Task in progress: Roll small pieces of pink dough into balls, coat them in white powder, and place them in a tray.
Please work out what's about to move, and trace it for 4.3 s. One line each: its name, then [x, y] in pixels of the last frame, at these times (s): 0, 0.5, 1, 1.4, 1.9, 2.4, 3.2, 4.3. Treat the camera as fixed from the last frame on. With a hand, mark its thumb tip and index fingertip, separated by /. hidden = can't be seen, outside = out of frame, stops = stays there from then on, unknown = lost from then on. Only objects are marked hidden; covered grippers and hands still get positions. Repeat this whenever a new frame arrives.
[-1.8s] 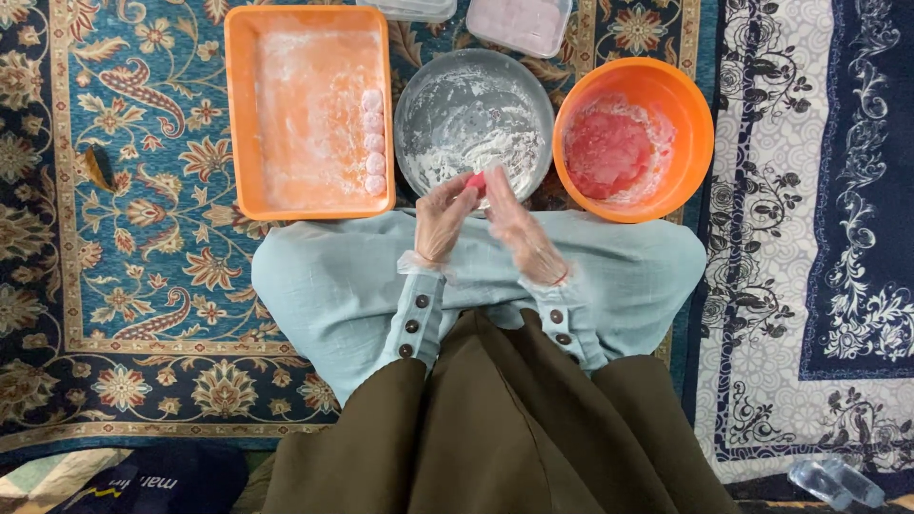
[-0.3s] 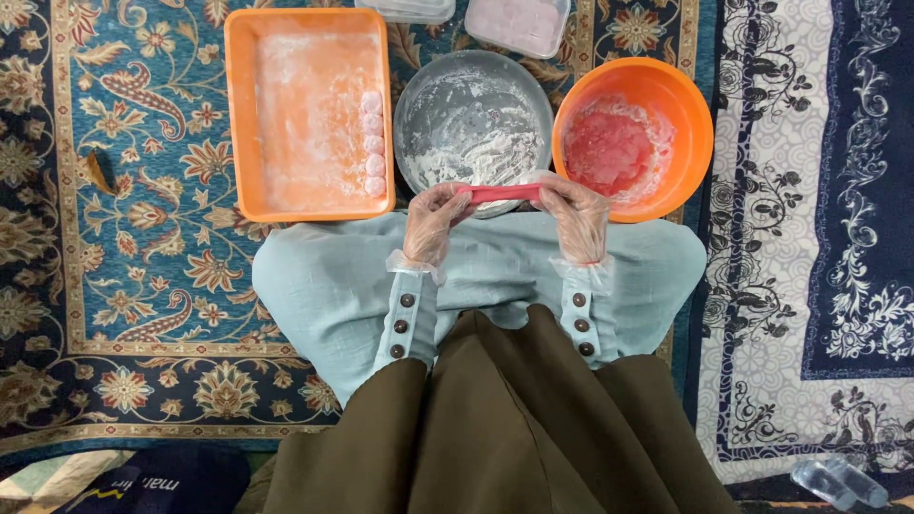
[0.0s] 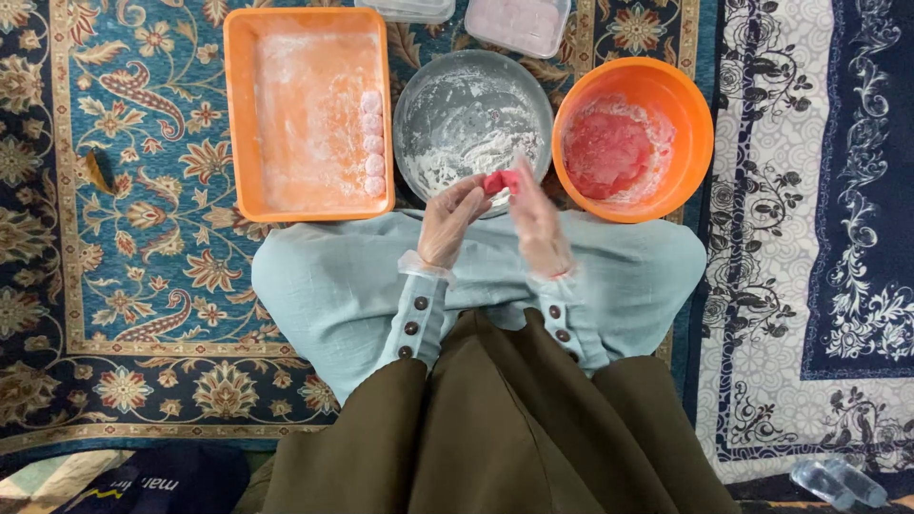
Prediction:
small pink dough piece: [497, 181] [478, 186] [491, 204] [499, 199] [508, 195] [488, 177] [478, 185] [505, 199]
left hand: [484, 187]/[488, 176] [470, 182]/[475, 175] [492, 201]/[487, 196] [487, 196]/[483, 193] [474, 195]/[469, 191] [489, 187]/[484, 169] [488, 190]/[478, 177] [492, 196]/[490, 192]
right hand: [512, 202]/[518, 159] [495, 224]/[513, 163] [487, 215]/[488, 192] [522, 199]/[522, 188] [549, 189]/[550, 182] [490, 204]/[505, 154] [501, 227]/[495, 173] [521, 198]/[526, 187]

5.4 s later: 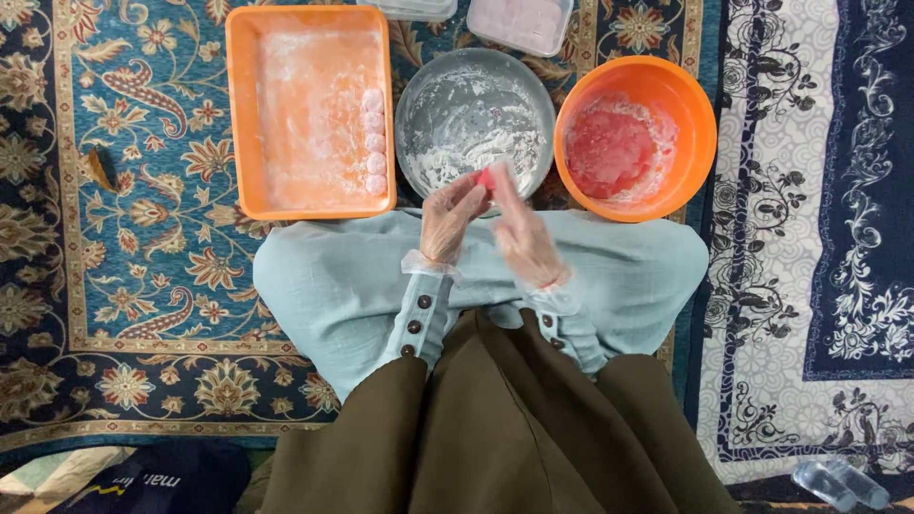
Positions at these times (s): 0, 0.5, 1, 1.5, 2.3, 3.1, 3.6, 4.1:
small pink dough piece: [486, 180] [488, 197] [510, 198] [494, 182] [479, 188] [479, 202] stops
left hand: [486, 184]/[484, 169] [496, 195]/[492, 189] [487, 194]/[485, 191] [474, 179]/[489, 178] [465, 180]/[483, 174] [435, 184]/[477, 157] [486, 199]/[483, 178] [417, 189]/[467, 154]
right hand: [498, 220]/[498, 162] [490, 209]/[487, 184] [534, 198]/[543, 183] [497, 218]/[508, 159] [476, 201]/[478, 161] [475, 219]/[486, 167] [437, 248]/[440, 188] [471, 235]/[482, 184]

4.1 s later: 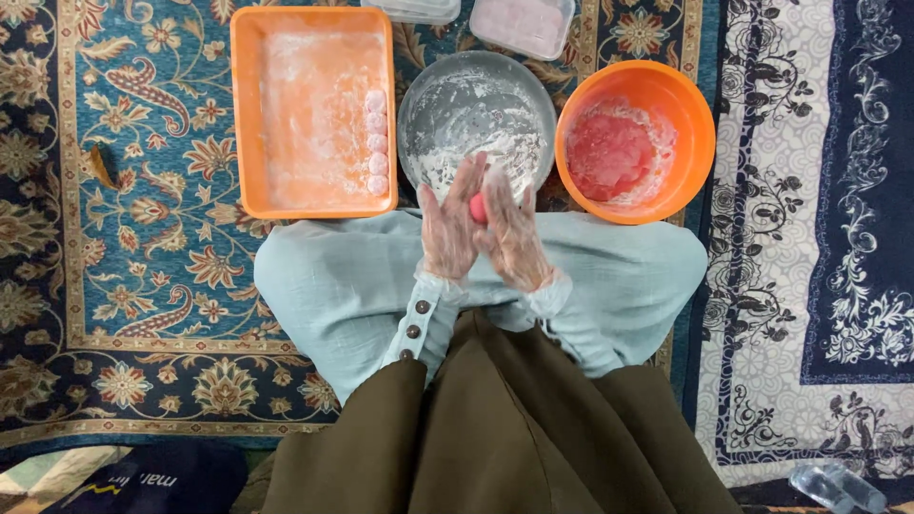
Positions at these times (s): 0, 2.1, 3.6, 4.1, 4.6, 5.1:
small pink dough piece: [478, 208] [475, 204] [488, 176] [474, 183] [471, 181] hidden
left hand: [421, 188]/[470, 155] [405, 188]/[492, 158] [328, 216]/[367, 188] [320, 250]/[363, 213] [344, 261]/[392, 227] [372, 275]/[420, 237]
right hand: [473, 235]/[484, 184] [461, 225]/[468, 156] [496, 177]/[502, 154] [471, 204]/[484, 185] [474, 166]/[472, 156] [465, 188]/[466, 189]

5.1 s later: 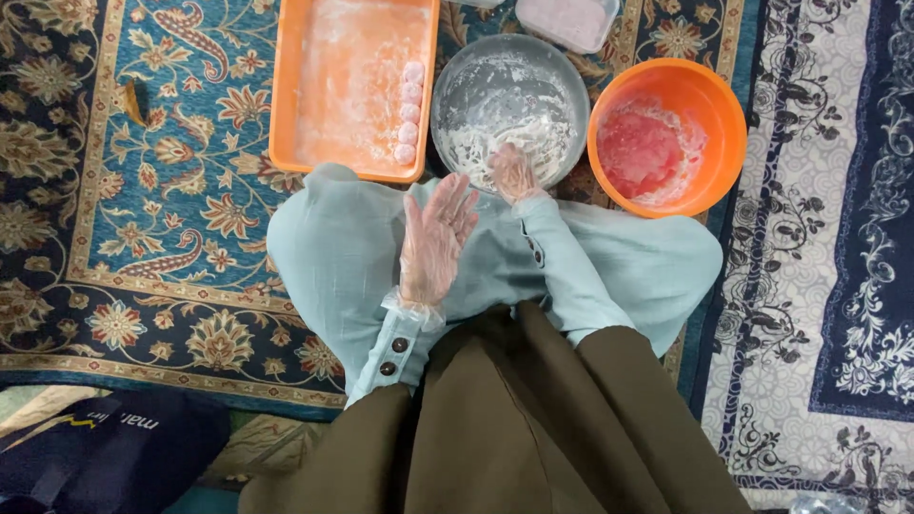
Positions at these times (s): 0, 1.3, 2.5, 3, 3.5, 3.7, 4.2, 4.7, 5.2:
left hand: [404, 200]/[454, 176] [407, 138]/[431, 133] [505, 150]/[498, 130] [490, 144]/[488, 139] [498, 175]/[497, 148] [499, 156]/[488, 145] [452, 116]/[453, 116] [452, 120]/[454, 122] [452, 125]/[455, 130]
right hand: [491, 165]/[491, 166] [508, 146]/[508, 141] [537, 153]/[536, 136] [534, 156]/[531, 138] [536, 157]/[531, 141] [532, 159]/[526, 147] [482, 150]/[485, 133] [505, 168]/[503, 169] [498, 162]/[499, 157]

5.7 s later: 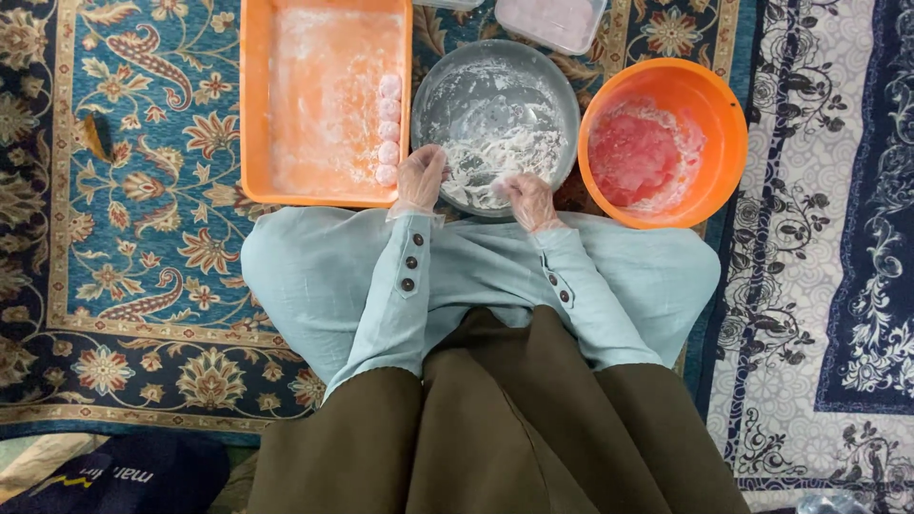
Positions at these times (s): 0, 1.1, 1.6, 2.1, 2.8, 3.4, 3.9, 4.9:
small pink dough piece: [501, 187] hidden hidden [345, 80] [362, 73] [374, 81] stops
left hand: [441, 152]/[443, 153] [467, 164]/[461, 154] [484, 170]/[483, 163] [353, 74]/[351, 71] [370, 88]/[361, 91] [367, 82]/[365, 84] [449, 114]/[447, 92] [636, 193]/[650, 154]
right hand: [505, 186]/[506, 184] [496, 173]/[489, 169] [521, 178]/[515, 166] [513, 171]/[510, 164] [512, 159]/[510, 155] [533, 149]/[533, 143] [646, 171]/[662, 160] [650, 159]/[652, 163]

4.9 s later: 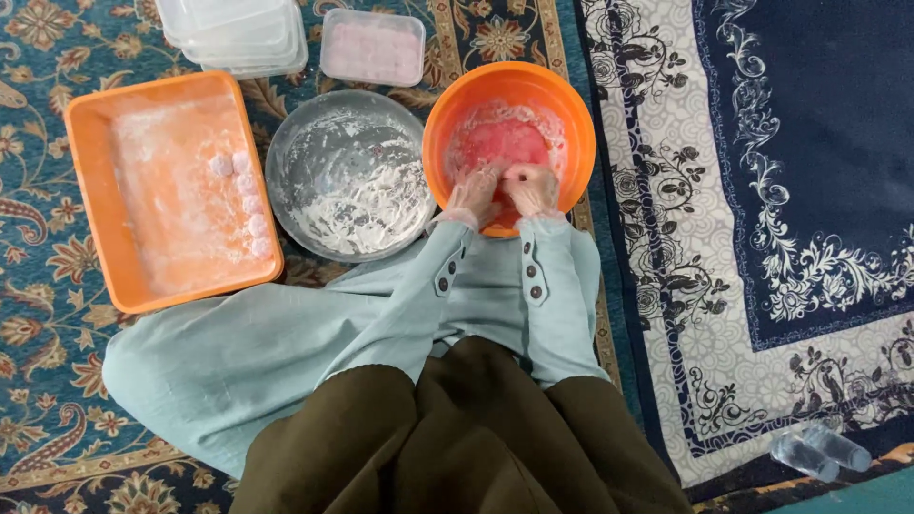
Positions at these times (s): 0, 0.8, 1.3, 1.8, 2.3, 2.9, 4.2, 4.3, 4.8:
small pink dough piece: hidden [520, 174] [532, 163] [563, 143] [509, 175] [359, 234] [340, 241] stops
left hand: [505, 205]/[504, 166] [510, 185]/[502, 177] [519, 180]/[505, 173] [502, 202]/[503, 170] [474, 204]/[463, 163] [373, 240]/[368, 217] [357, 250]/[349, 221] [356, 244]/[351, 226] [350, 240]/[350, 233]
right hand: [507, 170]/[510, 173] [511, 170]/[524, 161] [530, 157]/[544, 150] [582, 148]/[579, 129] [527, 168]/[524, 156] [370, 241]/[368, 210] [348, 246]/[337, 233] [345, 250]/[332, 232] [353, 243]/[348, 237]

